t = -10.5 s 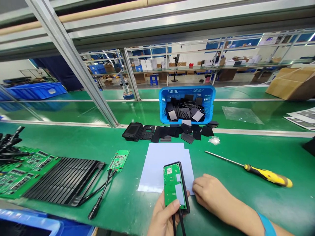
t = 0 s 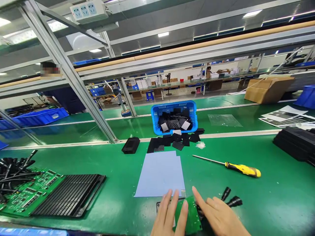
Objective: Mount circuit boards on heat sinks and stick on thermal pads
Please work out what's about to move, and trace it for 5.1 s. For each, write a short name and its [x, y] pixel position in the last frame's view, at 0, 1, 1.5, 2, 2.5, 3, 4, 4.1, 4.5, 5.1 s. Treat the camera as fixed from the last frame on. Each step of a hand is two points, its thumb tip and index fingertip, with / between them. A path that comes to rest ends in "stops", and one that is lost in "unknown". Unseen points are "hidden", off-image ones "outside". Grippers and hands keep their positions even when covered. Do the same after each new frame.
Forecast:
green circuit board with two black cables: [187, 215] [179, 215] [179, 217] [180, 218] [180, 217] [180, 215] [179, 218] [179, 218] [177, 218] [173, 215]
black heat sink housing: [174, 213] [182, 219] [179, 218] [179, 219] [179, 219] [179, 216] [178, 220] [178, 220] [177, 220] [174, 217]
left hand: [178, 217]/[184, 203] [185, 234]/[184, 207] outside/[185, 209] outside/[186, 209] outside/[187, 208] outside/[186, 207] outside/[186, 217] outside/[186, 216] outside/[187, 217] [186, 230]/[187, 216]
right hand: [208, 210]/[197, 190] [198, 218]/[194, 221] [197, 219]/[196, 228] [198, 212]/[195, 215] [194, 209]/[197, 218] [193, 215]/[193, 219] [195, 218]/[192, 223] [195, 217]/[192, 223] [199, 217]/[192, 218] [225, 170]/[234, 172]

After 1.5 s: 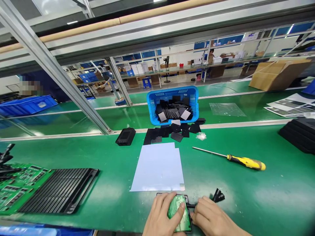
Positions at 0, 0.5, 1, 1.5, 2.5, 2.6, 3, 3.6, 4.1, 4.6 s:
green circuit board with two black cables: [177, 212] [178, 211] [178, 211] [178, 211] [177, 213] [177, 213] [175, 213] [171, 211] [176, 210] [178, 211]
yellow and black screwdriver: [237, 160] [237, 160] [237, 160] [237, 160] [237, 160] [237, 160] [237, 160] [242, 157] [225, 176] [231, 171]
left hand: outside/[184, 203] outside/[184, 202] outside/[186, 202] outside/[185, 202] outside/[184, 212] [191, 233]/[185, 212] outside/[185, 212] [185, 227]/[185, 212] [190, 234]/[184, 210] outside/[187, 208]
right hand: [197, 218]/[195, 223] [196, 205]/[193, 209] [193, 204]/[196, 212] [192, 209]/[191, 213] [194, 215]/[191, 219] [195, 215]/[191, 219] [199, 214]/[190, 214] [230, 165]/[238, 167] [223, 176]/[224, 177] [196, 217]/[189, 217]

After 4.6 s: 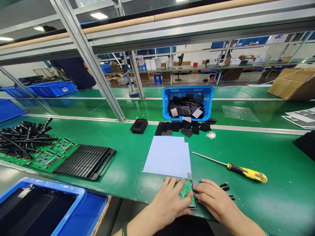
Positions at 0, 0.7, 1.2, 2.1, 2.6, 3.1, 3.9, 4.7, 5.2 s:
green circuit board with two black cables: [184, 193] [183, 193] [178, 192] [179, 193] [172, 193] [170, 184] [180, 192] [193, 187] [208, 147]
black heat sink housing: [183, 194] [182, 194] [179, 194] [179, 195] [172, 195] [169, 185] [179, 193] [194, 187] [208, 145]
yellow and black screwdriver: [238, 170] [238, 170] [238, 170] [199, 173] [182, 180] [166, 202] [203, 205] [236, 156] [236, 156]
left hand: [193, 215]/[192, 192] [191, 224]/[190, 197] [189, 206]/[190, 194] [188, 197]/[190, 196] [189, 201]/[192, 196] [189, 198]/[192, 190] [189, 221]/[188, 197] [195, 207]/[202, 190] [167, 166]/[171, 153]
right hand: [201, 199]/[194, 199] [190, 210]/[186, 190] [202, 195]/[196, 186] [188, 171]/[191, 177] [171, 172]/[170, 175] [163, 199]/[162, 203] [197, 193]/[200, 201] [199, 181]/[194, 179] [222, 149]/[211, 146]

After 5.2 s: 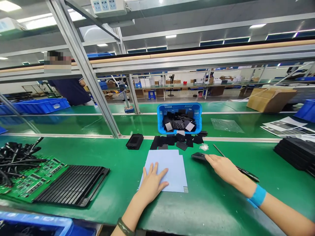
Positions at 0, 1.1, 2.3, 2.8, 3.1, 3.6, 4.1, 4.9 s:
green circuit board with two black cables: [203, 159] [168, 185] [170, 184] [171, 184] [171, 184] [171, 185] [168, 184] [164, 184]
black heat sink housing: [203, 158] [168, 186] [171, 185] [171, 185] [171, 185] [171, 186] [169, 185] [165, 185]
long light blue thermal pad: hidden [176, 153] [178, 185] [178, 192] [178, 191] [177, 190] [175, 189] [170, 189]
left hand: [164, 183]/[167, 169] [166, 186]/[169, 184] [170, 185]/[172, 180] [170, 185]/[172, 178] [170, 185]/[172, 178] [170, 185]/[171, 178] [167, 184]/[168, 178] [163, 186]/[166, 180]
right hand: [215, 161]/[205, 158] [182, 156]/[181, 160] [178, 181]/[182, 185] [177, 186]/[180, 188] [177, 185]/[180, 188] [176, 183]/[180, 182] [186, 186]/[187, 184] [181, 192]/[186, 196]

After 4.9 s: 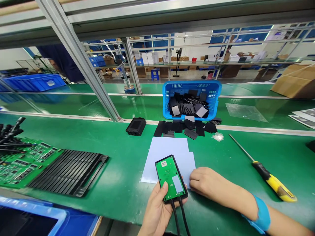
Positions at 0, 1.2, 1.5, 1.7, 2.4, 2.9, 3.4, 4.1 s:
green circuit board with two black cables: [170, 178] [173, 180] [174, 181] [176, 182] [178, 184] [155, 185] [155, 194] [171, 196]
black heat sink housing: [171, 179] [174, 182] [175, 183] [177, 184] [179, 185] [156, 186] [156, 195] [172, 197]
long light blue thermal pad: [177, 184] [180, 188] [181, 189] [184, 190] [187, 191] [162, 190] [161, 202] [179, 205]
small light blue thermal pad: hidden hidden hidden [193, 175] [185, 176] [157, 174] [158, 182] [177, 185]
left hand: [169, 181]/[173, 173] [172, 182]/[176, 176] [172, 183]/[178, 177] [174, 184]/[178, 178] [177, 186]/[179, 176] [156, 188]/[156, 176] [155, 197]/[158, 188] [169, 200]/[170, 188]
right hand: [190, 187]/[195, 192] [190, 185]/[193, 187] [191, 180]/[193, 186] [193, 168]/[196, 174] [186, 169]/[188, 176] [188, 165]/[189, 170] [189, 188]/[192, 193] [188, 164]/[190, 171]

